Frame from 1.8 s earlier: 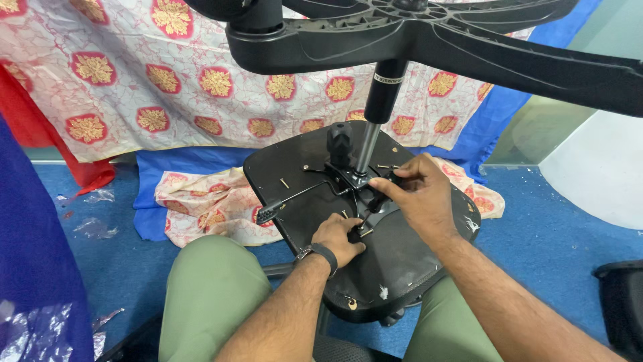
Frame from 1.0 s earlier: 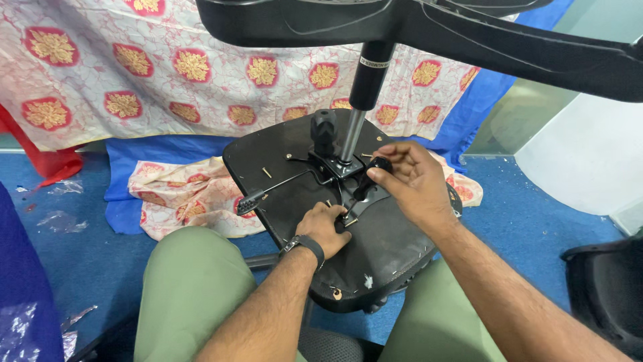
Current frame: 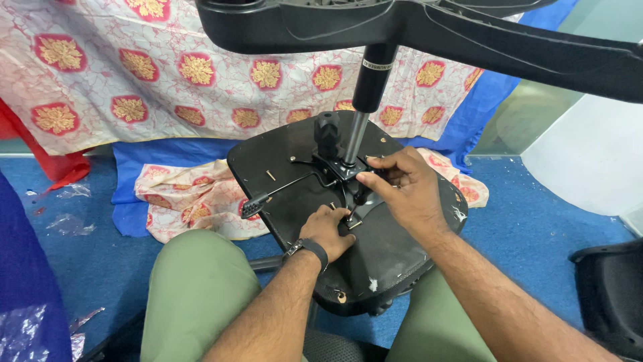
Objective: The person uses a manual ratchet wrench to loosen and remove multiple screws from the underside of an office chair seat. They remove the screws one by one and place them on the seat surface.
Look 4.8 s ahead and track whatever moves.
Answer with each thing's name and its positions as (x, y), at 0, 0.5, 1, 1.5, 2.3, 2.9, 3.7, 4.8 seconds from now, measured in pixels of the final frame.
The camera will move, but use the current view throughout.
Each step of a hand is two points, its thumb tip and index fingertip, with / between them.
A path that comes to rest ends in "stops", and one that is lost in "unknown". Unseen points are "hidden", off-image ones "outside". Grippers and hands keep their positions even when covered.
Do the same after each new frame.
right hand: (364, 179)/(370, 163) (370, 172)/(393, 172) (367, 173)/(381, 168) (367, 174)/(383, 167) (367, 176)/(376, 154) (372, 172)/(368, 156) (356, 186)/(377, 175) (367, 170)/(373, 158)

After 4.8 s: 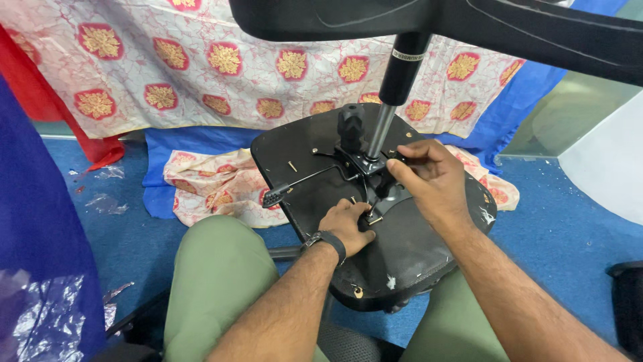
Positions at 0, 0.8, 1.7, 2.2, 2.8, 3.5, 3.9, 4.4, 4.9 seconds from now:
black-handled ratchet screwdriver: (388, 178) (384, 178) (384, 178) (383, 180) (389, 179) (387, 169) (393, 165) (399, 169) (401, 168)
left hand: (372, 237)/(368, 207) (373, 236)/(368, 206) (373, 238)/(367, 206) (378, 229)/(367, 198) (405, 157)/(413, 132) (393, 130)/(384, 131) (424, 158)/(413, 134) (418, 135)/(408, 138) (412, 154)/(413, 141)
right hand: (392, 163)/(399, 151) (388, 167)/(393, 152) (381, 176)/(389, 160) (389, 168)/(392, 156) (385, 198)/(411, 147) (380, 245)/(377, 208) (382, 244)/(385, 203) (391, 181)/(401, 155) (406, 174)/(414, 148)

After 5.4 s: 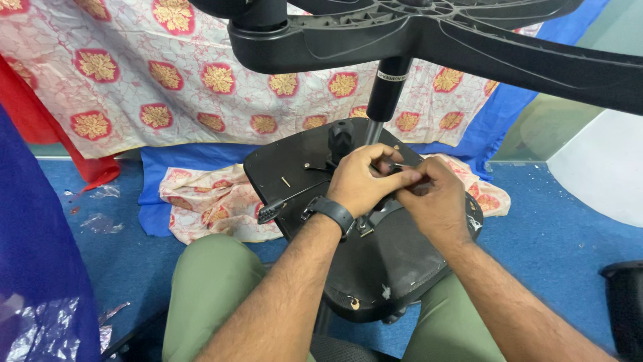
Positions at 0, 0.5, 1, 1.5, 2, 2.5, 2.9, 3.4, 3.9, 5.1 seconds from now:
black-handled ratchet screwdriver: (390, 185) (385, 188) (387, 185) (382, 185) (377, 184) (382, 187) (385, 184) (382, 189) (376, 187) (371, 186)
left hand: (412, 181)/(396, 167) (391, 193)/(390, 176) (405, 198)/(404, 158) (393, 193)/(372, 179) (384, 197)/(386, 181) (391, 202)/(371, 187) (386, 198)/(388, 174) (392, 206)/(367, 195) (389, 196)/(380, 183) (383, 196)/(388, 172)
right hand: (399, 185)/(414, 182) (400, 196)/(387, 164) (395, 182)/(401, 172) (380, 195)/(380, 169) (384, 183)/(386, 166) (375, 189)/(377, 166) (387, 184)/(395, 165) (374, 188)/(390, 175) (384, 188)/(382, 171) (378, 186)/(378, 169)

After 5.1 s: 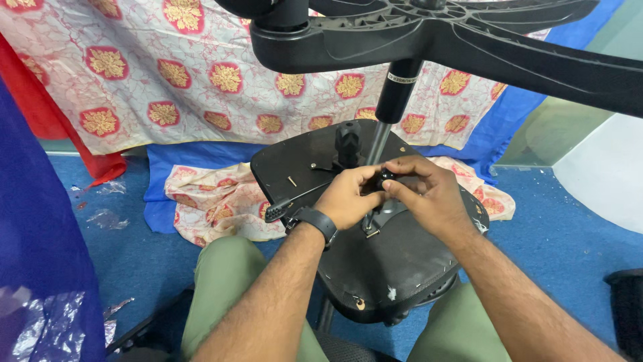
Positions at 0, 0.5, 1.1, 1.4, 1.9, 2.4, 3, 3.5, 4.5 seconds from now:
left hand: (392, 196)/(397, 172) (405, 205)/(388, 178) (395, 199)/(369, 187) (399, 209)/(384, 194) (400, 203)/(393, 186) (405, 197)/(384, 183) (402, 199)/(387, 176) (400, 201)/(380, 186) (406, 200)/(383, 182)
right hand: (388, 185)/(388, 168) (378, 189)/(383, 176) (383, 194)/(376, 171) (387, 189)/(396, 171) (399, 188)/(393, 170) (383, 184)/(408, 176) (384, 179)/(401, 173) (379, 185)/(387, 170) (384, 181)/(394, 169)

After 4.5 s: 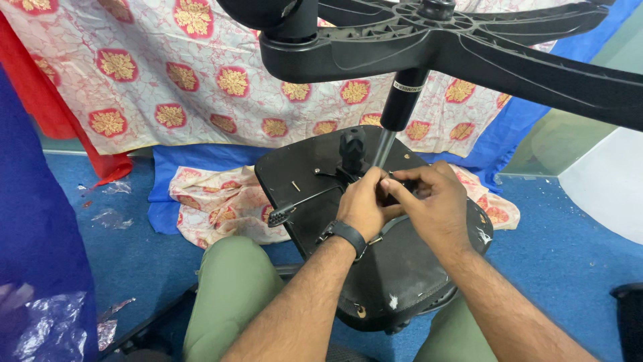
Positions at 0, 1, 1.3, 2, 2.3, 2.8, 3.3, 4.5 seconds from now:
right hand: (388, 187)/(398, 175) (383, 190)/(390, 169) (375, 192)/(397, 180) (393, 186)/(398, 169) (388, 186)/(406, 170) (391, 190)/(394, 174) (388, 184)/(414, 180) (383, 185)/(411, 180)

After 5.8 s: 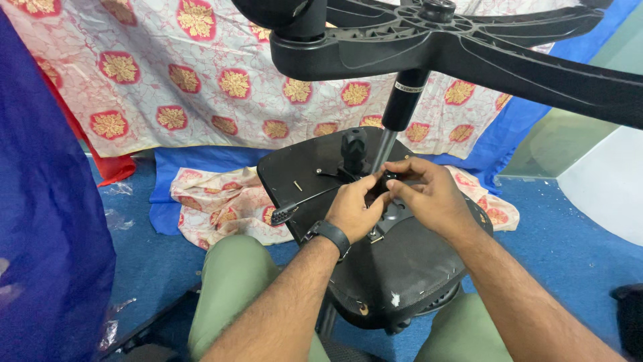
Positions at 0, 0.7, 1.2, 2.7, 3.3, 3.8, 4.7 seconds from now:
left hand: (394, 194)/(389, 171) (405, 203)/(397, 174) (401, 206)/(381, 187) (390, 209)/(372, 195) (401, 203)/(388, 169) (404, 202)/(386, 190) (401, 209)/(382, 190)
right hand: (391, 185)/(387, 169) (393, 183)/(397, 168) (376, 194)/(387, 177) (365, 196)/(382, 184) (386, 187)/(390, 169) (379, 187)/(397, 186) (381, 188)/(392, 180)

